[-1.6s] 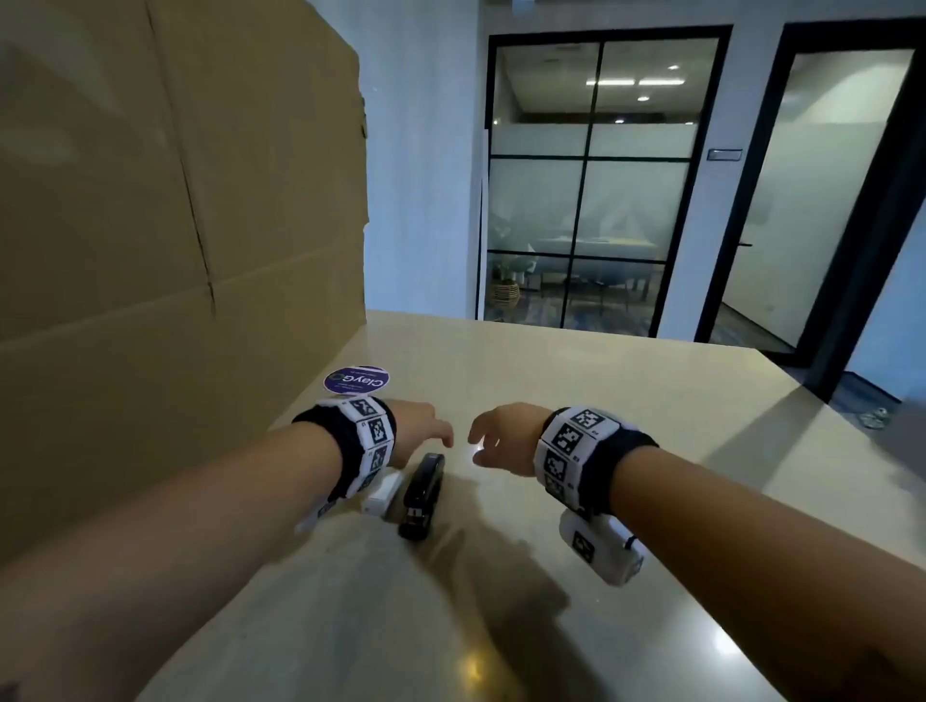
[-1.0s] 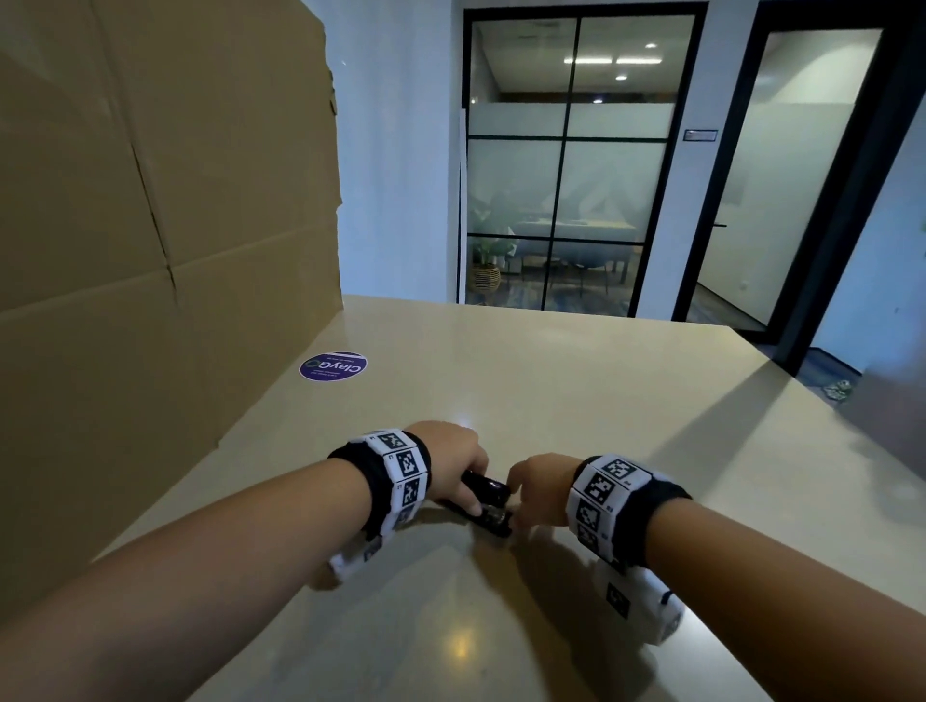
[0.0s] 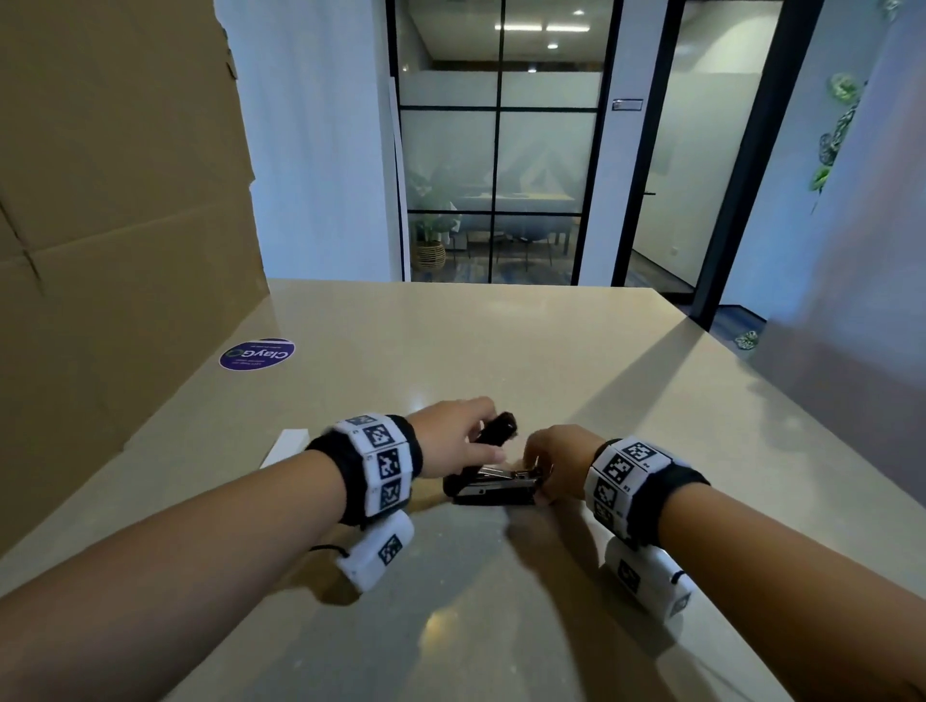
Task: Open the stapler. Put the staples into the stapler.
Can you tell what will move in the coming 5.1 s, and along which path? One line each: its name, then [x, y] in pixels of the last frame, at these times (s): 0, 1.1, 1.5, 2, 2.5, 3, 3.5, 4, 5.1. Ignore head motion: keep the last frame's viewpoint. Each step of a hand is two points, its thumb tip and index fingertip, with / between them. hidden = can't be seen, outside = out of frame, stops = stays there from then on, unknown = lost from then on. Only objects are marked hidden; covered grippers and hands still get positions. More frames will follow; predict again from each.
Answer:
black stapler: [492, 482] [460, 488] [452, 489] [451, 489] [472, 487] stops
small white staple box: [287, 450] [285, 456] [284, 458] [392, 434] [472, 431] [485, 440] stops
left hand: [507, 452]/[495, 434] [386, 487]/[389, 475] [303, 449]/[279, 421] [393, 449]/[398, 413] [469, 449]/[481, 408] [481, 455]/[495, 429] [489, 451]/[498, 424] [496, 459]/[483, 419] [477, 418]/[480, 417]
right hand: [539, 500]/[527, 466] [539, 499]/[534, 476] [538, 500]/[533, 477] [541, 498]/[534, 474] [508, 434]/[498, 416] [499, 442]/[485, 416] [498, 441]/[506, 426] [487, 434]/[480, 421] [492, 427]/[474, 423]

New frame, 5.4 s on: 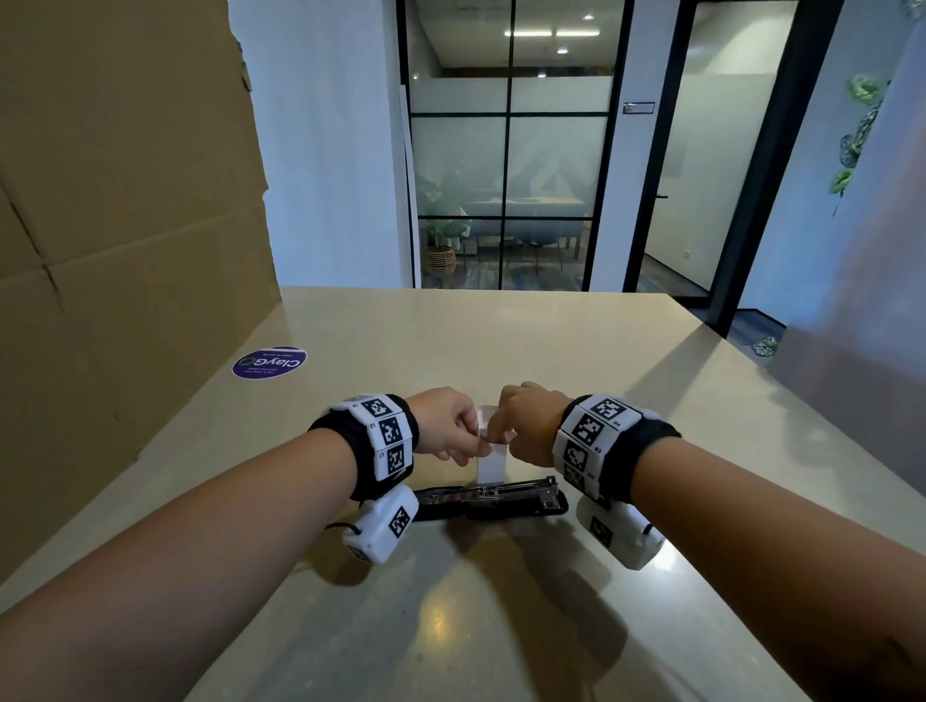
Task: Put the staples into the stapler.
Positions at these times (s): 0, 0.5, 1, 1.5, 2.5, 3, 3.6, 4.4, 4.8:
small white staple box: [492, 454] [491, 454] [491, 457] [494, 456] [492, 456] [492, 456] [493, 458] [506, 442] [500, 451]
left hand: [494, 450]/[480, 440] [495, 454]/[477, 444] [497, 454]/[478, 444] [495, 452]/[477, 440] [493, 459]/[483, 439] [491, 457]/[484, 436] [491, 458]/[482, 438] [480, 460]/[473, 432] [439, 522]/[445, 496]
right hand: [505, 438]/[484, 445] [482, 445]/[497, 448] [488, 406]/[494, 412] [536, 388]/[521, 393] [491, 436]/[494, 419] [489, 435]/[495, 432] [500, 434]/[494, 444] [518, 447]/[521, 438] [508, 448]/[505, 447]

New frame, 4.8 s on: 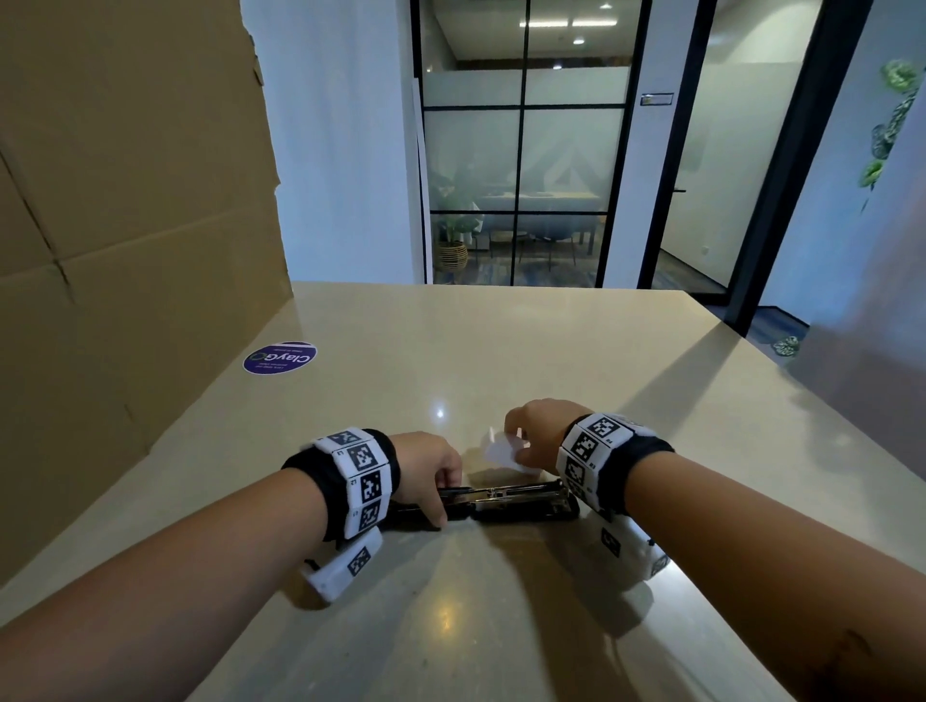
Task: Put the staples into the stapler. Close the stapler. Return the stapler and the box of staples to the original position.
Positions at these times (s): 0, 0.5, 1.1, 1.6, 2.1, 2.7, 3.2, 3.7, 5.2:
black stapler: [480, 504] [483, 511] [483, 523] [481, 525] [481, 526] [477, 523] [511, 515] [531, 520] [522, 519]
left hand: [446, 523]/[453, 496] [446, 525]/[456, 501] [448, 534]/[456, 508] [448, 538]/[456, 511] [447, 540]/[456, 512] [373, 533]/[382, 506] [489, 467]/[487, 446] [551, 518]/[557, 496] [499, 461]/[533, 449]
right hand: [518, 449]/[515, 447] [514, 428]/[521, 416] [532, 497]/[516, 492] [528, 505]/[524, 499] [539, 523]/[533, 507] [569, 524]/[568, 506] [569, 525]/[569, 506] [589, 530]/[585, 513] [548, 510]/[533, 494]

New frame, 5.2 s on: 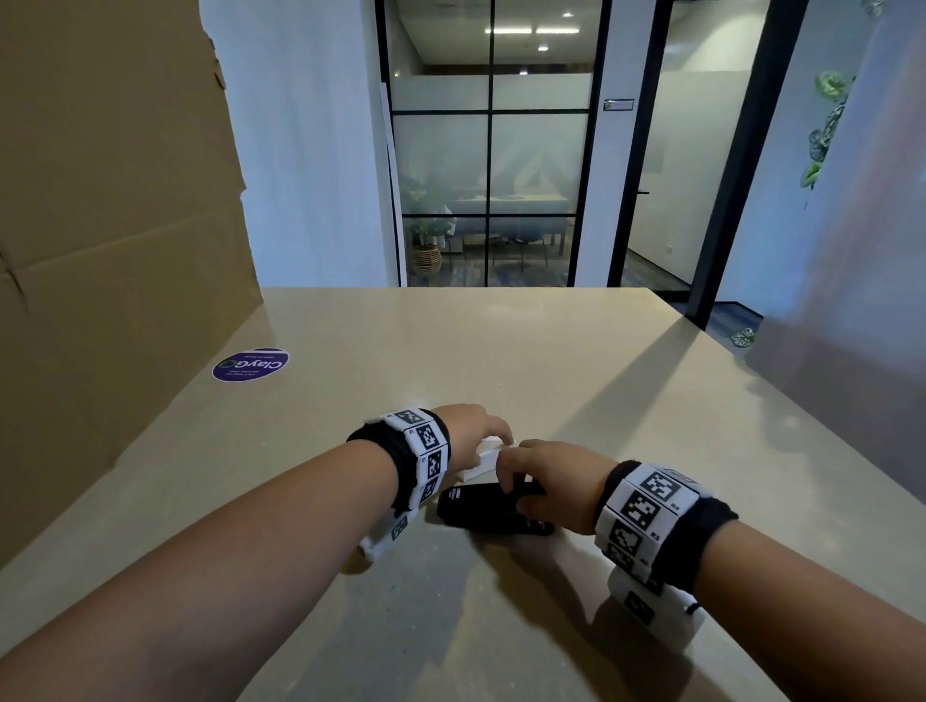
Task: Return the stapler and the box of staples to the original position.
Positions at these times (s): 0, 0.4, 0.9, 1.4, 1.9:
black stapler: [495, 508] [492, 497] [437, 492] [354, 477] [304, 479]
small white staple box: [485, 457] [408, 453] [356, 461] [283, 470] [263, 470]
left hand: [473, 456]/[506, 443] [397, 436]/[433, 423] [349, 458]/[372, 430] [279, 468]/[300, 434] [255, 474]/[272, 438]
right hand: [520, 499]/[506, 485] [496, 492]/[467, 469] [430, 493]/[435, 463] [343, 488]/[362, 460] [289, 489]/[312, 460]

